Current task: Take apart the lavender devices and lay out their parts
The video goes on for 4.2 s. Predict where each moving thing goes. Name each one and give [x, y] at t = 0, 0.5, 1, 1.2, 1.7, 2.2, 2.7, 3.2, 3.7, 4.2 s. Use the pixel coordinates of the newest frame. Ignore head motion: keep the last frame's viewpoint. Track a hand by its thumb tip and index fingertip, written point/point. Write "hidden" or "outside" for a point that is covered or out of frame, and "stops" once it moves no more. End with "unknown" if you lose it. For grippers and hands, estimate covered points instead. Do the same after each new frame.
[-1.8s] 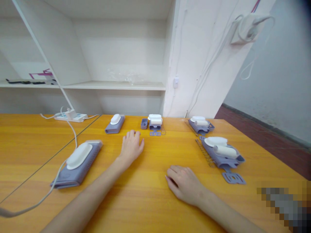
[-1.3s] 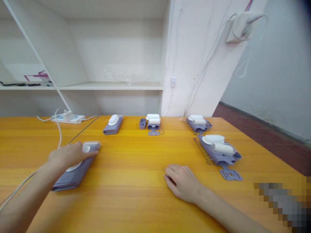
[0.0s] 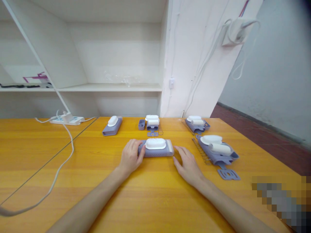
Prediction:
left hand: [143, 148]/[143, 145] [147, 157]/[145, 163] [151, 154]/[150, 147] [152, 154]/[149, 144] [153, 155]/[149, 143] [153, 155]/[150, 144] [153, 155]/[150, 144] [153, 155]/[150, 143] [154, 155]/[150, 143] [154, 155]/[149, 141]
right hand: [177, 158]/[174, 148] [178, 156]/[175, 149] [176, 160]/[172, 148] [176, 161]/[172, 147] [176, 161]/[172, 148] [176, 161]/[172, 147] [176, 161]/[172, 147] [176, 161]/[172, 147] [176, 161]/[172, 147] [171, 162]/[171, 146]

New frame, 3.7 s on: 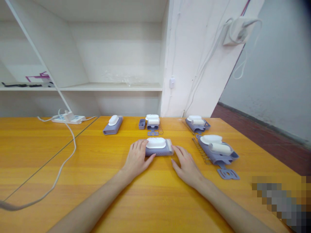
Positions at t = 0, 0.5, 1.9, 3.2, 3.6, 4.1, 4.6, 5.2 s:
lavender plastic housing: [156, 150] [156, 150] [153, 148] stops
left hand: [153, 154]/[150, 142] [154, 154]/[148, 140] [152, 153]/[144, 139] [150, 152]/[143, 136] stops
right hand: [175, 160]/[172, 147] [171, 160]/[170, 145] [166, 155]/[165, 140] [162, 153]/[169, 141] [163, 155]/[170, 143] [161, 155]/[167, 142] [162, 157]/[169, 144] [161, 153]/[171, 141]

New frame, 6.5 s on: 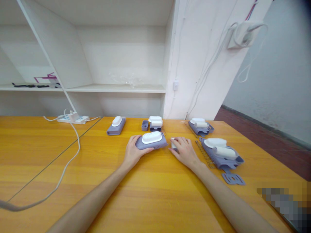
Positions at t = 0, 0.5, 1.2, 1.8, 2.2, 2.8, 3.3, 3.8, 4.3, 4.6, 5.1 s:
lavender plastic housing: [152, 144] [157, 151] [158, 151] [159, 150] [158, 150] [157, 152] [156, 152] stops
white oval brush: [152, 137] [158, 144] [161, 144] [158, 141] [158, 142] [159, 143] [159, 145] [158, 145] [158, 140] [146, 132] [139, 136]
lavender end cap: [138, 144] [143, 148] [142, 147] [141, 146] [141, 145] [141, 149] [142, 152] [140, 153] [141, 155] [141, 152] [141, 151]
left hand: [152, 148]/[143, 136] [156, 156]/[150, 138] [169, 148]/[160, 136] [164, 142]/[161, 136] [164, 142]/[161, 140] [162, 150]/[164, 142] [156, 153]/[163, 143] [154, 154]/[162, 143] [154, 150]/[160, 140] [146, 138]/[147, 131] [147, 137]/[141, 135]
right hand: [171, 148]/[171, 140] [163, 157]/[167, 136] [162, 157]/[167, 136] [161, 157]/[165, 137] [162, 157]/[166, 137] [162, 159]/[166, 138] [162, 160]/[166, 138] [162, 161]/[165, 138] [164, 163]/[165, 139] stops

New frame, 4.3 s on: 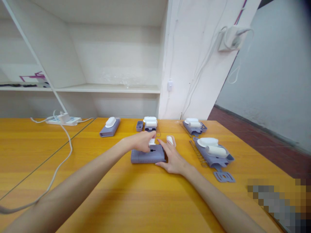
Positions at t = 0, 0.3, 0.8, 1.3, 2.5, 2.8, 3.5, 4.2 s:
lavender plastic housing: [148, 155] [148, 153] [147, 152] [155, 151] [153, 136] [153, 136] [152, 132] [111, 118]
white oval brush: [150, 141] [139, 133] [132, 137] [127, 144] stops
lavender end cap: [134, 156] [134, 153] [134, 152] [141, 158] [159, 151] [159, 151] [156, 153] [161, 149]
left hand: [147, 150]/[153, 141] [139, 139]/[141, 132] [141, 138]/[135, 136] [159, 148]/[160, 139] [154, 127]/[150, 125] [154, 127]/[150, 125] [156, 125]/[148, 122] [106, 110]/[104, 113]
right hand: [158, 163]/[159, 140] [157, 163]/[159, 140] [158, 164]/[159, 140] [165, 153]/[173, 134] [158, 149]/[160, 139] [157, 150]/[160, 139] [157, 151]/[158, 145] [161, 149]/[164, 141]

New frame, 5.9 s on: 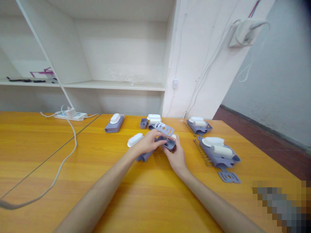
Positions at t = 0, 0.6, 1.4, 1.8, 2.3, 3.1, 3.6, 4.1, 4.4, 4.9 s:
lavender plastic housing: [145, 155] [145, 155] [145, 155] [145, 155] [145, 155] [145, 155] [145, 155] [145, 155] [144, 151] [131, 159]
lavender end cap: [167, 143] [164, 147] stops
lavender slotted plate: [164, 129] [146, 114] [176, 133] [174, 137] [176, 145] [177, 143] [175, 148] stops
wire spring: [164, 135] [154, 130] [164, 133] [162, 133] [163, 135] [161, 132] [155, 134] [154, 134] [152, 135] [149, 135]
left hand: [166, 141]/[169, 138] [160, 129]/[160, 130] [156, 130]/[157, 129] [157, 131]/[157, 130] [157, 131]/[158, 129] [152, 124]/[150, 129] [157, 127]/[156, 131] [158, 128]/[156, 135] [159, 142]/[157, 143] [133, 177]/[146, 161]
right hand: [165, 146]/[167, 138] [162, 149]/[163, 142] [178, 141]/[181, 134] [182, 139]/[178, 134] [182, 140]/[173, 137] [171, 142]/[179, 133] [168, 143]/[170, 137] [169, 145]/[167, 144] [165, 151]/[162, 150] [165, 151]/[163, 151]

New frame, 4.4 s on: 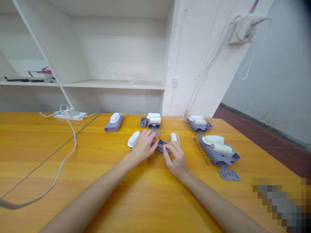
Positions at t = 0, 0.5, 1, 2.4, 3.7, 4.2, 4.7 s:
lavender plastic housing: [144, 150] [131, 158] [95, 152] [94, 154] stops
white oval brush: [134, 138] [134, 138] [134, 138] [132, 134] [101, 139] [98, 140] [98, 140]
white lint roller: [174, 138] [174, 138] [174, 138] [174, 138] [174, 138] [174, 134] [147, 155]
left hand: [159, 141]/[157, 141] [133, 176]/[146, 160] [103, 160]/[111, 149] [131, 138]/[135, 129] [113, 139]/[114, 132] [148, 142]/[151, 134] [145, 159]/[148, 150]
right hand: [165, 149]/[162, 149] [165, 149]/[163, 149] [163, 152]/[168, 161] [161, 156]/[165, 165] [173, 141]/[175, 141] [176, 139]/[177, 138] [159, 162]/[157, 151]

